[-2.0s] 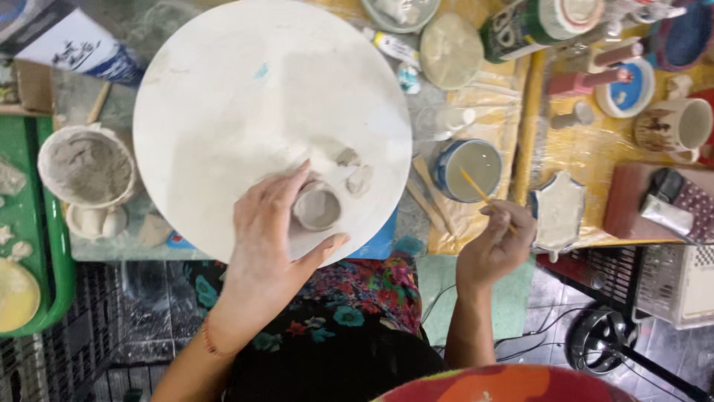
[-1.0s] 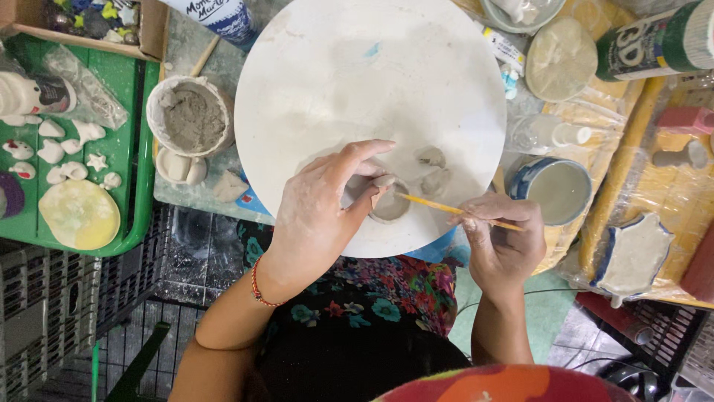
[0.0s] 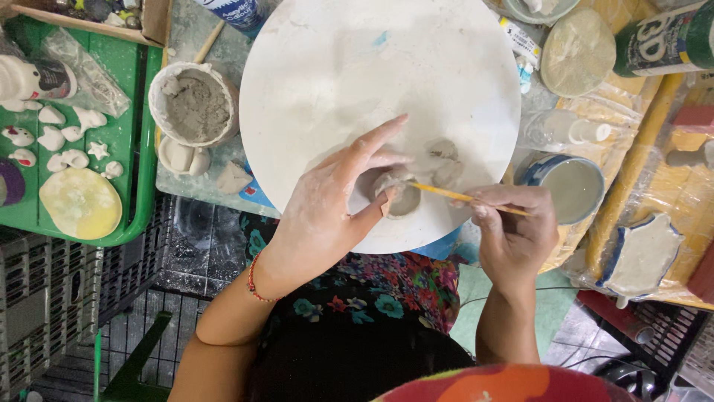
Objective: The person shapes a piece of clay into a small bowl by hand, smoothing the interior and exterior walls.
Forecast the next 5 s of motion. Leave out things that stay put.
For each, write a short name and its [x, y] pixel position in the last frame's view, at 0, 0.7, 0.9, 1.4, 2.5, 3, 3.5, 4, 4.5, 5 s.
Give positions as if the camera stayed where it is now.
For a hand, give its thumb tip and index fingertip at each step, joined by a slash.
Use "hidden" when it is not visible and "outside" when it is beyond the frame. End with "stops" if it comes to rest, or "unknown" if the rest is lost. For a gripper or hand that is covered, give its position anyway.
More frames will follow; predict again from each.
small gray clay bowl: [398, 195] [390, 196] [388, 199] [384, 203] [400, 193] [410, 195] [408, 196] [407, 201] [406, 201] [396, 204]
yellow paintbrush: [464, 199] [466, 200] [452, 194] [461, 201] [500, 197] [474, 199] [465, 200] [464, 210] [469, 202] hidden
left hand: [390, 199]/[399, 118] [369, 183]/[390, 106] [373, 191]/[391, 113] [367, 196]/[397, 120] [388, 197]/[392, 127] [394, 196]/[402, 128] [387, 194]/[402, 134] [384, 193]/[400, 130] [379, 187]/[408, 130] [366, 190]/[398, 136]
right hand: [484, 200]/[500, 196] [490, 197]/[504, 195] [475, 193]/[488, 188] [489, 198]/[502, 193] [512, 215]/[531, 214] [479, 212]/[488, 207] [472, 218]/[478, 213] [476, 221]/[479, 219] [474, 219]/[480, 213] [543, 240]/[542, 239]

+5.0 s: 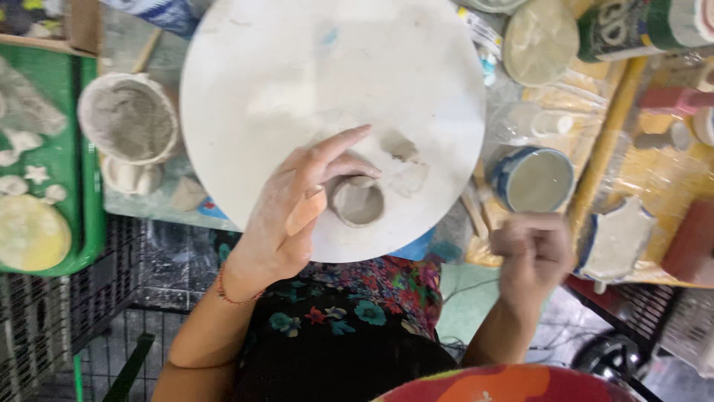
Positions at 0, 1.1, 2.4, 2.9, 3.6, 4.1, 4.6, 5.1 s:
small gray clay bowl: [358, 201] [343, 208] [345, 205] [343, 202] [345, 197] [347, 198] [369, 195] [367, 194]
yellow paintbrush: hidden [379, 219] [327, 209] [422, 197] [378, 150] stops
left hand: [321, 189]/[359, 129] [314, 191]/[358, 135] [335, 186]/[359, 145] [326, 191]/[348, 125] [325, 193]/[333, 125] [330, 194]/[338, 127] [340, 198]/[341, 127] [341, 196]/[342, 126]
right hand: [518, 226]/[518, 225] [429, 223]/[437, 216] [434, 225]/[420, 202] [509, 207]/[518, 202] [533, 195]/[539, 191] [427, 220]/[457, 193] [393, 187]/[401, 176] [399, 188]/[391, 168]

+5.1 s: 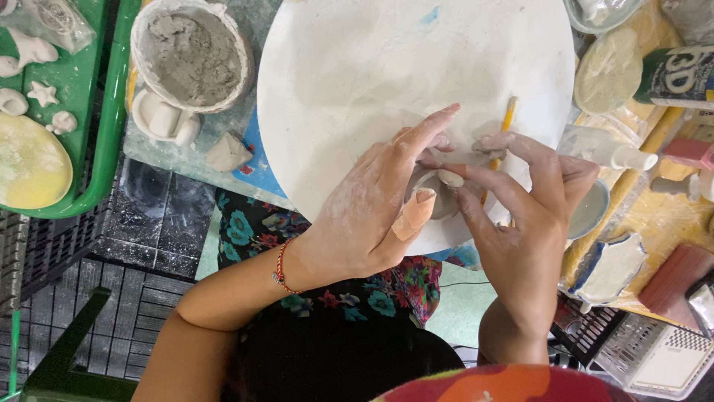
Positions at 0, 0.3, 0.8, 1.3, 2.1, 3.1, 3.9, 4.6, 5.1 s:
right hand: [457, 193]/[460, 172] [456, 188]/[466, 174] [451, 194]/[457, 174] [445, 197]/[456, 176] [490, 210]/[503, 188] [435, 222]/[474, 212] [440, 186]/[460, 179] [428, 190]/[450, 177] [427, 185]/[453, 173]

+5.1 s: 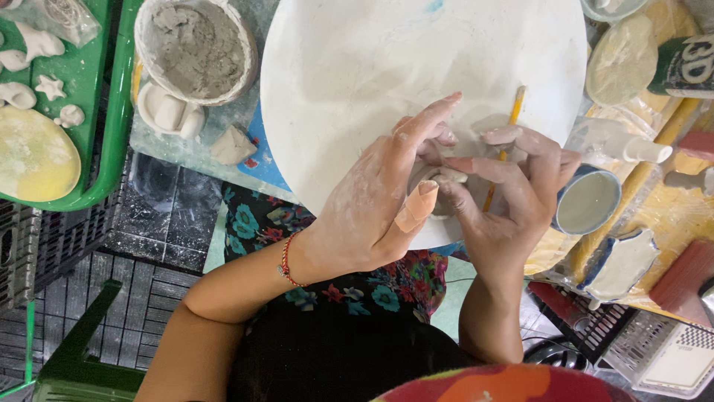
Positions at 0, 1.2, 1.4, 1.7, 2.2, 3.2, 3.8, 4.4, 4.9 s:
left hand: [432, 187]/[440, 104] [425, 188]/[425, 102] [423, 189]/[420, 101] [425, 185]/[421, 98] [423, 184]/[418, 99] [420, 186]/[417, 99] [429, 209]/[421, 140] [431, 187]/[427, 124] [429, 185]/[425, 124]
right hand: [430, 180]/[456, 167] [430, 165]/[473, 171] [439, 163]/[471, 171] [474, 171]/[480, 165] [444, 180]/[462, 169] [448, 193]/[458, 155] [444, 197]/[478, 177] [447, 171]/[462, 158] [445, 171]/[459, 158]

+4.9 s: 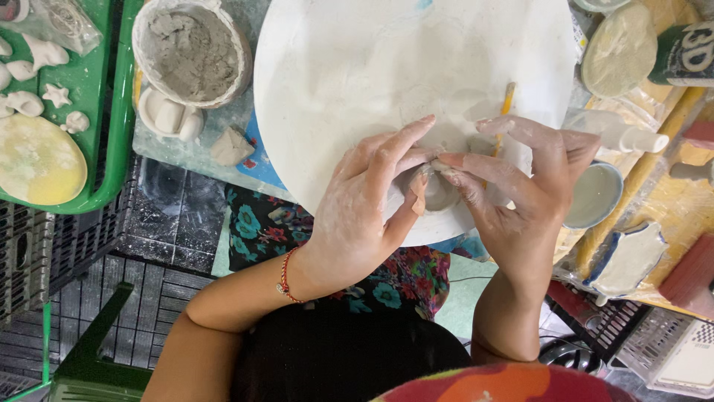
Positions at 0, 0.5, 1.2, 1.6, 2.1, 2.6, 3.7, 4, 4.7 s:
small gray clay bowl: [435, 185] [429, 188] [432, 190] [428, 188] [423, 190] [419, 195] [428, 194] [435, 192] [441, 196]
left hand: [425, 186]/[419, 126] [448, 202]/[448, 127] [426, 174]/[441, 122] [398, 218]/[406, 153] [389, 221]/[380, 148] [411, 226]/[413, 147] [419, 225]/[435, 134] [427, 225]/[437, 126] [431, 234]/[462, 137]
right hand: [442, 173]/[456, 160] [467, 187]/[492, 150] [478, 159]/[486, 142] [473, 176]/[486, 151] [445, 231]/[460, 192] [423, 240]/[445, 191] [443, 220]/[438, 186] [454, 237]/[445, 202] [451, 235]/[445, 192]

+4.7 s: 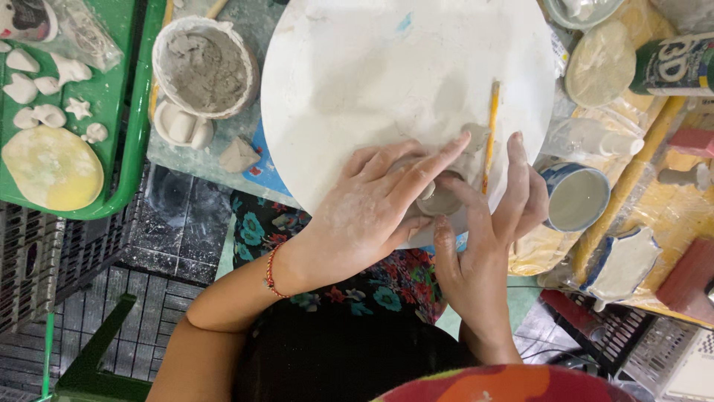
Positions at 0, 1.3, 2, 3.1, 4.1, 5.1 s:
small gray clay bowl: [441, 193] [455, 119] outside hidden hidden hidden
left hand: [431, 231]/[458, 136] [450, 160]/[456, 7] unknown
right hand: [450, 234]/[445, 191] [483, 120]/[517, 94] [605, 4]/outside unknown

